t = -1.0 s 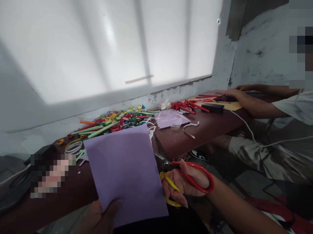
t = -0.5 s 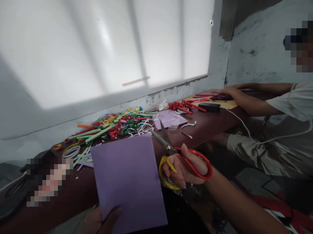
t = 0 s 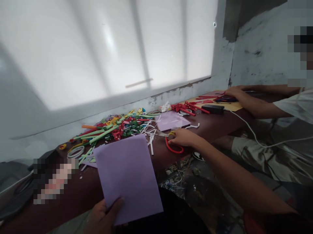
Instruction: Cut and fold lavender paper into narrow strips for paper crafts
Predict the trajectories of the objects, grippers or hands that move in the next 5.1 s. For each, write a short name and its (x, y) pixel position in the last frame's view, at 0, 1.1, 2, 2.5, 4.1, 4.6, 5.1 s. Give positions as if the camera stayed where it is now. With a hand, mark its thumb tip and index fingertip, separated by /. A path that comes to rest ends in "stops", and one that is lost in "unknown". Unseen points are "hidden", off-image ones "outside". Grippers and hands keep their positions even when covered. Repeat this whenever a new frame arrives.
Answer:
lavender paper sheet: hidden (137, 182) (139, 182) (133, 205) (145, 153) (142, 195) (109, 176)
lavender paper sheet: hidden hidden hidden hidden (95, 156) (96, 165) (96, 165)
right hand: (165, 139)/(170, 137) (144, 168)/(146, 173) (146, 169)/(147, 175) (148, 189)/(142, 186) (156, 168)/(142, 167) (139, 161)/(148, 170) (148, 145)/(141, 154)

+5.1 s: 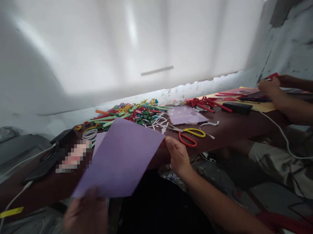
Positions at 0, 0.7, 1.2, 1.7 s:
lavender paper sheet: (122, 158) (136, 192) (147, 203) (151, 202)
small white tape strip: hidden (150, 129) (134, 182) (135, 183)
right hand: (164, 134)/(155, 143) (155, 128)/(149, 129) (136, 181)/(137, 186) (137, 181)/(140, 186)

